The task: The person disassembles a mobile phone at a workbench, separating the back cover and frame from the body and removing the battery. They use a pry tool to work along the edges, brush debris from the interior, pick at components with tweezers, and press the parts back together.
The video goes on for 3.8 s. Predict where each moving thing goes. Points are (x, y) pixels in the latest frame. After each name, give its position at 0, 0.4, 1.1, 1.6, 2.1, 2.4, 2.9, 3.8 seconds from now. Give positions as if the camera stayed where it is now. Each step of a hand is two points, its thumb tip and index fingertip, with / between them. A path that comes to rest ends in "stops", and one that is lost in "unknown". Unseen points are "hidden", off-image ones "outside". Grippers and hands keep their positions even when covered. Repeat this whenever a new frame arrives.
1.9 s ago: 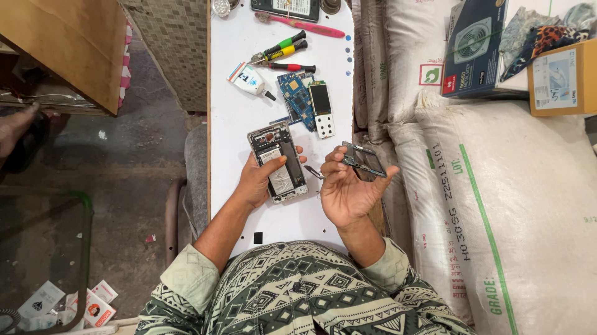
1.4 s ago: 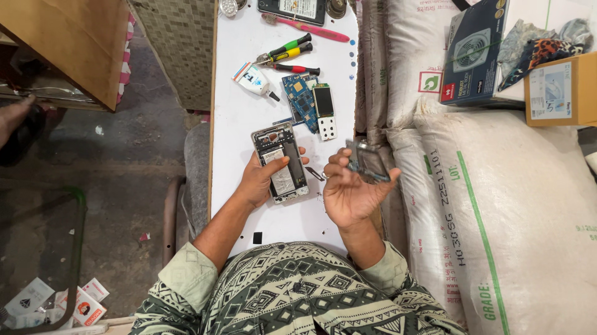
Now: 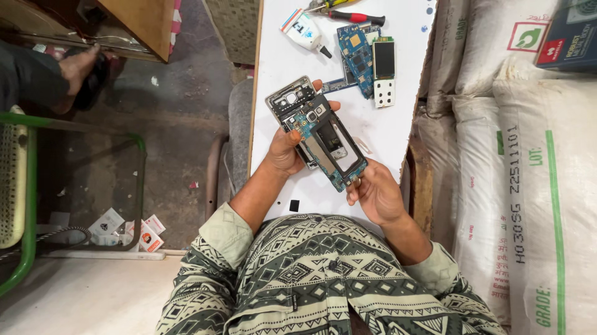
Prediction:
silver-edged phone body: (298, 122) (301, 127) (308, 126) (313, 127) (313, 125) (310, 125) (310, 125) (305, 124)
black phone midframe with circuit board: (325, 142) (326, 146) (322, 141) (322, 136) (321, 136) (318, 135) (317, 134) (313, 134)
left hand: (298, 134)/(319, 86) (301, 137)/(319, 90) (277, 134)/(327, 91) (274, 124)/(333, 94) (272, 117)/(332, 93) (267, 114)/(330, 92) (269, 112)/(329, 93) (264, 110)/(323, 90)
right hand: (373, 168)/(350, 171) (359, 180)/(352, 175) (350, 177)/(344, 172) (345, 179)/(339, 175) (345, 180)/(336, 177) (342, 180)/(334, 177) (340, 180)/(331, 178) (329, 185)/(325, 174)

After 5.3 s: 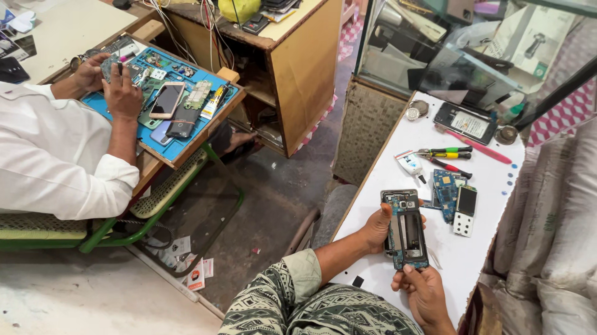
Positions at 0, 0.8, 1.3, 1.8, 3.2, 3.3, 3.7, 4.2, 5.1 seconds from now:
silver-edged phone body: (401, 223) (400, 225) (394, 230) (395, 232) (400, 235) stops
black phone midframe with circuit board: (406, 232) (405, 232) (400, 239) (399, 241) (410, 241) (412, 241) (441, 245) (456, 246) (442, 244)
left hand: (384, 205)/(421, 204) (379, 202)/(420, 204) (371, 210)/(413, 212) (369, 215)/(413, 215) (392, 235)/(418, 221) (390, 233)/(418, 221) (368, 201)/(416, 213) (366, 202)/(417, 213) (371, 208)/(420, 220)
right hand: (407, 265)/(399, 268) (402, 257)/(398, 260) (407, 279)/(397, 274) (402, 282)/(392, 280) (391, 275)/(443, 247) (398, 275)/(444, 247) (424, 276)/(460, 255) (439, 274)/(473, 259) (429, 269)/(457, 256)

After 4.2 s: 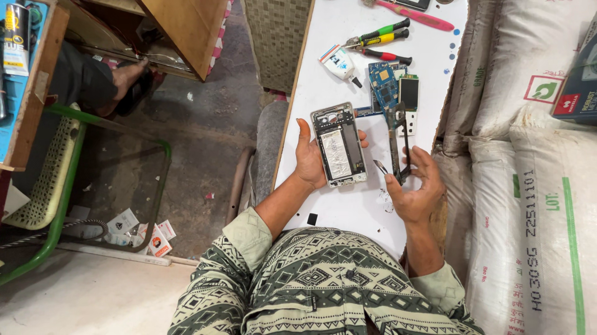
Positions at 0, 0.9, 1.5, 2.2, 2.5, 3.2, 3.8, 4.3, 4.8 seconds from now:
silver-edged phone body: (339, 144) (341, 148) (339, 149) (338, 146) (308, 131) (326, 145) (327, 139) (339, 139) (344, 138)
black phone midframe with circuit board: (399, 142) (385, 144) (383, 143) (379, 143) (375, 141) (376, 143) (375, 135) stops
phone battery with white label: (336, 154) (338, 158) (336, 159) (336, 156) (310, 140) (325, 154) (328, 149) (342, 146) (354, 148)
left hand: (295, 120)/(355, 115) (303, 126)/(359, 122) (299, 126)/(357, 122) (337, 146)/(353, 129) (296, 132)/(302, 97) (302, 125)/(329, 98) (301, 123)/(352, 111) (341, 171)/(334, 89) (344, 167)/(339, 88)
right hand: (386, 174)/(416, 148) (376, 172)/(401, 150) (375, 174)/(395, 153) (372, 171)/(388, 154) (369, 171)/(383, 155) (366, 171)/(380, 152) (341, 181)/(355, 156) (340, 171)/(355, 141) (354, 160)/(358, 150)

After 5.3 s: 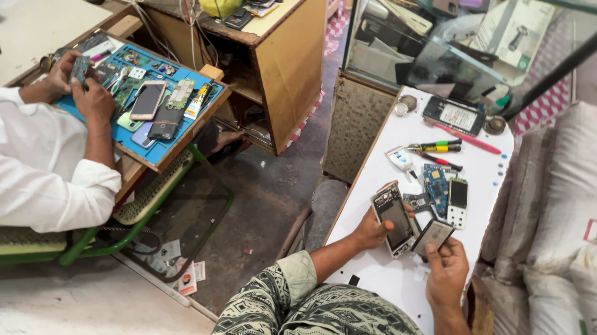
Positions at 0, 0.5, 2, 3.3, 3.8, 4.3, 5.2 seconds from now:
silver-edged phone body: (394, 220) (395, 218) (394, 219) (390, 225) (396, 228) (400, 236) (404, 239)
phone battery with white label: (433, 239) (439, 237) (438, 256) (423, 264) (425, 262) (428, 242) (414, 238)
left hand: (389, 226)/(395, 179) (392, 222)/(405, 190) (389, 222)/(402, 187) (380, 208)/(408, 210) (402, 218)/(404, 191) (399, 221)/(384, 179) (411, 240)/(402, 233)
right hand: (431, 243)/(438, 232) (435, 239)/(439, 230) (459, 252)/(422, 235) (447, 262)/(412, 248) (435, 254)/(423, 250) (426, 253)/(429, 237) (413, 248)/(416, 234)

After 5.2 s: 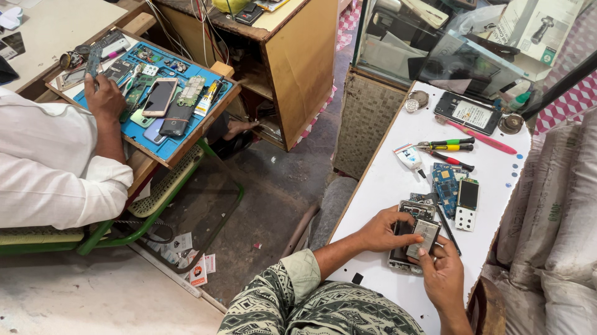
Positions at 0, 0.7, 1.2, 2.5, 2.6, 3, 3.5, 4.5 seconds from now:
silver-edged phone body: (410, 236) (410, 236) (410, 236) (410, 236) (410, 236) (410, 236) (410, 236) (415, 248)
phone battery with white label: (423, 239) (422, 240) (425, 240) (421, 229) (422, 229) (423, 227) (435, 237) (408, 255)
left hand: (419, 242)/(410, 234) (419, 242)/(414, 235) (420, 237)/(410, 239) (416, 227)/(413, 230) (415, 227)/(412, 229) (417, 220)/(414, 227) (411, 228)/(425, 205) (394, 235)/(412, 211)
right hand: (421, 249)/(425, 236) (426, 247)/(427, 240) (435, 246)/(432, 238) (426, 245)/(433, 239) (427, 245)/(433, 239) (429, 244)/(432, 238) (441, 258)/(446, 253) (416, 276)/(424, 263)

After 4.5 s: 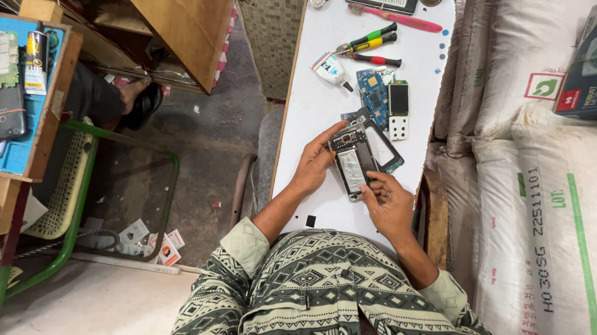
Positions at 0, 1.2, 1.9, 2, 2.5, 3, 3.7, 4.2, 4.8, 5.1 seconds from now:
silver-edged phone body: (355, 163) (354, 161) (355, 157) (353, 157) (357, 153) (358, 150) (359, 146) stops
phone battery with white label: (352, 170) (353, 168) (352, 167) (351, 166) (355, 162) (354, 159) (356, 152) stops
left hand: (333, 156)/(345, 124) (344, 159)/(345, 119) (345, 152)/(339, 116) (344, 151)/(337, 115) (347, 154)/(339, 119) (352, 164)/(346, 125) (352, 158)/(348, 119) (354, 154)/(349, 115) (356, 147)/(357, 136) (355, 147)/(359, 142)
right hand: (363, 188)/(368, 173) (356, 192)/(365, 172) (378, 178)/(388, 160) (374, 179)/(381, 158) (377, 174)/(372, 157) (366, 178)/(372, 155) (365, 169)/(369, 149) stops

